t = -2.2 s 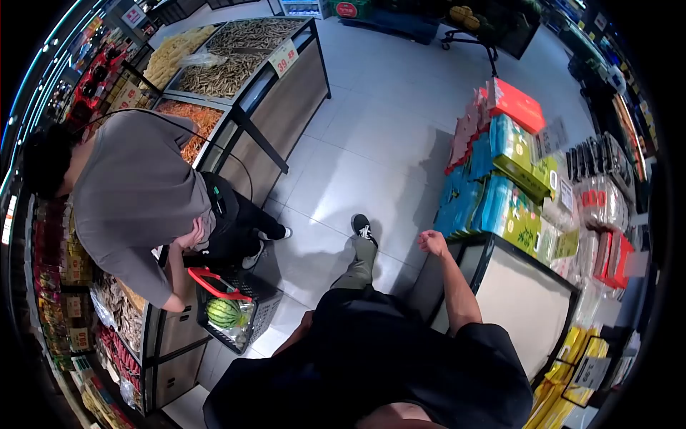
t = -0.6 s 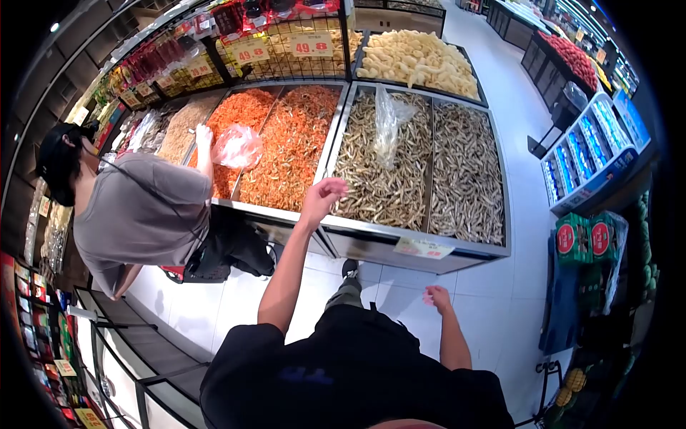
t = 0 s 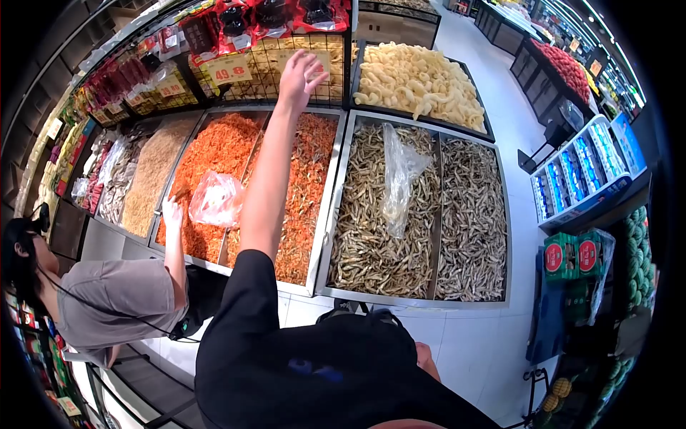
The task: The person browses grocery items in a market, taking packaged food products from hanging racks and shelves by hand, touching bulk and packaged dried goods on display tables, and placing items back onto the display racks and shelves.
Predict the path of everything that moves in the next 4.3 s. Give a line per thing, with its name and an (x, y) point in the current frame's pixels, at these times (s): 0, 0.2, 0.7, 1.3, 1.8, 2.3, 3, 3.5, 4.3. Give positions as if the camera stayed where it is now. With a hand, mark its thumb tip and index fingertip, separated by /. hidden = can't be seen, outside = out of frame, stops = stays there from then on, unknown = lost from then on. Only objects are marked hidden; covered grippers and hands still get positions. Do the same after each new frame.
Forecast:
red packet of dark meatballs: (318, 12) (318, 12) (323, 11) (306, 22) (384, 216) (400, 245) (402, 257) (402, 255) (407, 229)
red packet of dark meatballs: (272, 15) (272, 15) (272, 15) (272, 15) (272, 15) (272, 15) (275, 13) (270, 12) (378, 222)
left hand: (307, 58)/(305, 53) (306, 29)/(310, 28) (315, 9)/(321, 13) (302, 22)/(307, 23) (377, 227)/(381, 222) (330, 143)/(328, 137) (266, 18)/(277, 19) (265, 13)/(273, 11) (384, 230)/(380, 216)
right hand: (411, 347)/(405, 348) (416, 334)/(411, 334) (424, 335)/(419, 334) (432, 309)/(431, 313) (379, 227)/(379, 217) (395, 246)/(393, 241) (397, 257)/(396, 253) (398, 255)/(397, 251) (402, 234)/(401, 226)

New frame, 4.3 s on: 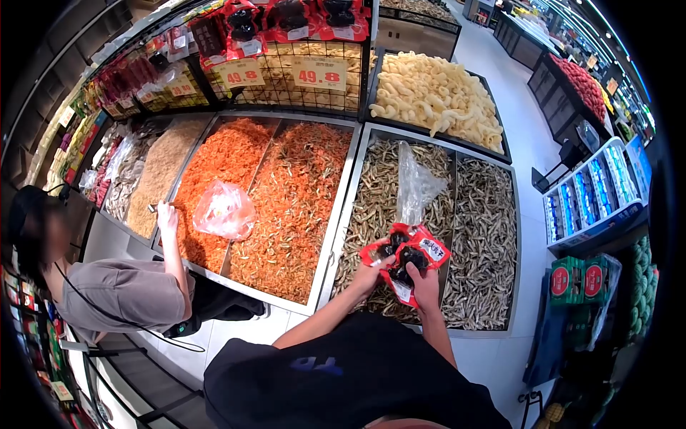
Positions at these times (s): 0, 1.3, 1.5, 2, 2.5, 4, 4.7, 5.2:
red packet of dark meatballs: (416, 261) (421, 277) (420, 279) (420, 277) (417, 279) (421, 260) (424, 268) (420, 268)
red packet of dark meatballs: (386, 250) (400, 278) (400, 279) (400, 278) (398, 280) (400, 262) stops
red packet of dark meatballs: (339, 12) (339, 12) (339, 10) (335, 9) (331, 8) (385, 254) (385, 273) (387, 272)
left hand: (391, 259)/(389, 243) (332, 21)/(339, 23) (334, 24)/(340, 29) (319, 18)/(323, 14) (322, 12)/(328, 8) (382, 270)/(382, 257) (384, 287)/(383, 265) (380, 276)/(384, 262)
right hand: (410, 266)/(410, 257) (422, 277)/(415, 271) (422, 280)/(414, 275) (423, 279)/(415, 273) (420, 280)/(413, 275) (413, 270)/(411, 261) (429, 277)/(410, 266) (420, 275)/(406, 269)

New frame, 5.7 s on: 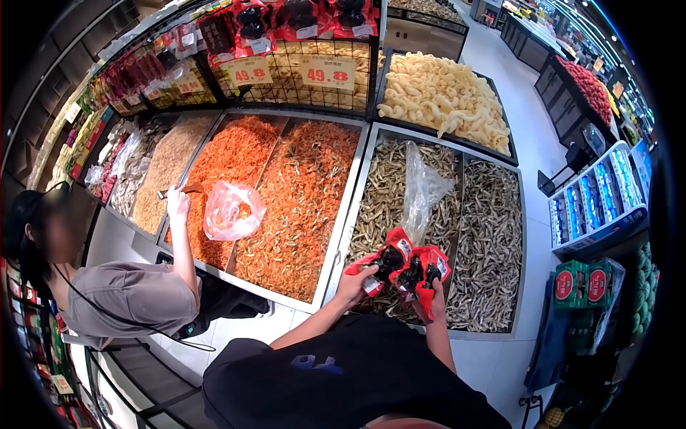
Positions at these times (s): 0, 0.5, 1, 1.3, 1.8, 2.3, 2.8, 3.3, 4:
red packet of dark meatballs: (432, 273) (429, 279) (428, 284) (429, 283) (428, 284) (427, 284) (422, 284) (425, 286) (422, 277)
red packet of dark meatballs: (411, 276) (407, 280) (406, 284) (407, 283) (406, 284) (405, 284) (399, 285) (402, 285) (400, 268)
red packet of dark meatballs: (385, 262) (329, 93) (332, 14) (331, 12) (334, 13) (333, 11) (341, 8) (350, 10) (350, 10)
left hand: (376, 269)/(378, 257) (307, 110)/(322, 92) (313, 24)/(323, 17) (314, 20)/(325, 14) (317, 21)/(329, 15) (319, 15)/(323, 20) (331, 8)/(328, 15) (340, 36)/(348, 45) (399, 282)/(400, 260)
right hand: (436, 279)/(418, 269) (432, 284)/(417, 276) (432, 288)/(416, 282) (431, 288)/(416, 282) (429, 290)/(414, 284) (428, 289)/(413, 283) (424, 289)/(411, 283) (426, 290)/(413, 283) (418, 280)/(416, 273)

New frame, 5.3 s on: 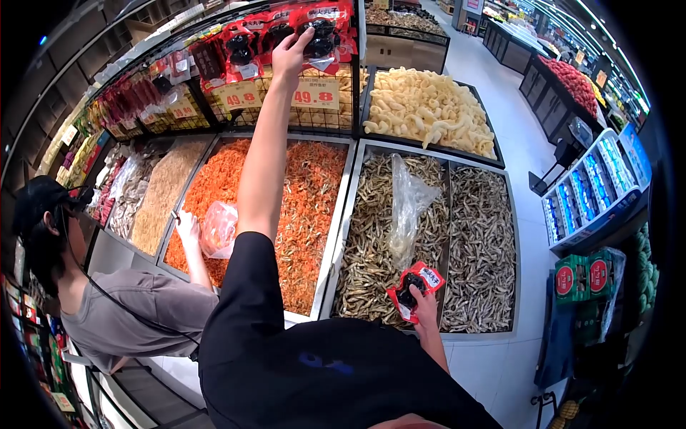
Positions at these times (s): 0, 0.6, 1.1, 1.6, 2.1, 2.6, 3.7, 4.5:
red packet of dark meatballs: (414, 289) (414, 289) (413, 289) (414, 290) (413, 290) (410, 290) (301, 99) (269, 40)
left hand: (312, 33)/(309, 34) (309, 28)/(307, 32) (312, 39)/(292, 20) (308, 32)/(309, 15) (315, 29)/(314, 17) (362, 177)/(366, 177) (301, 101)/(284, 76) (269, 38)/(256, 26)

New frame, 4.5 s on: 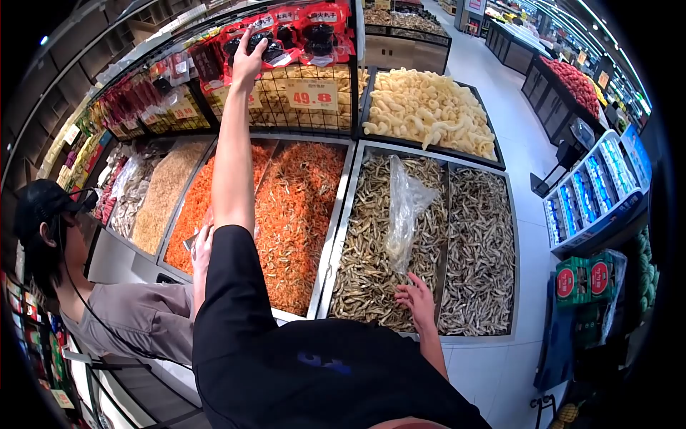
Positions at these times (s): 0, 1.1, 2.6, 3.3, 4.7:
left hand: (265, 40)/(252, 29) (298, 102)/(282, 79) (448, 364)/(449, 362) (433, 373)/(431, 374) (525, 260)/(524, 261)

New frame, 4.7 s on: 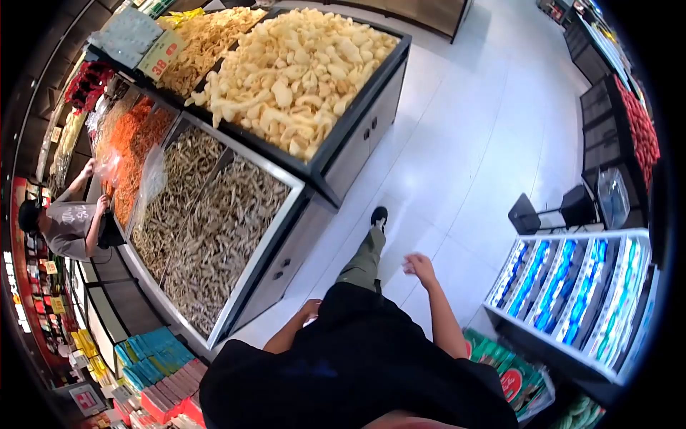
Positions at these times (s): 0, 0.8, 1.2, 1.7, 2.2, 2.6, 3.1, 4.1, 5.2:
left hand: (323, 305)/(327, 305) (410, 106)/(411, 109) (433, 121)/(432, 127) (420, 66)/(421, 68) (370, 30)/(372, 33) (341, 11)/(342, 13) (292, 20)/(295, 21) (248, 9)/(251, 12) (190, 17)/(192, 19)
right hand: (411, 260)/(407, 262) (490, 174)/(485, 176) (496, 77)/(493, 80) (462, 31)/(462, 35) (421, 12)/(422, 16) outside (335, 0)/(337, 3) outside (205, 1)/(206, 2)

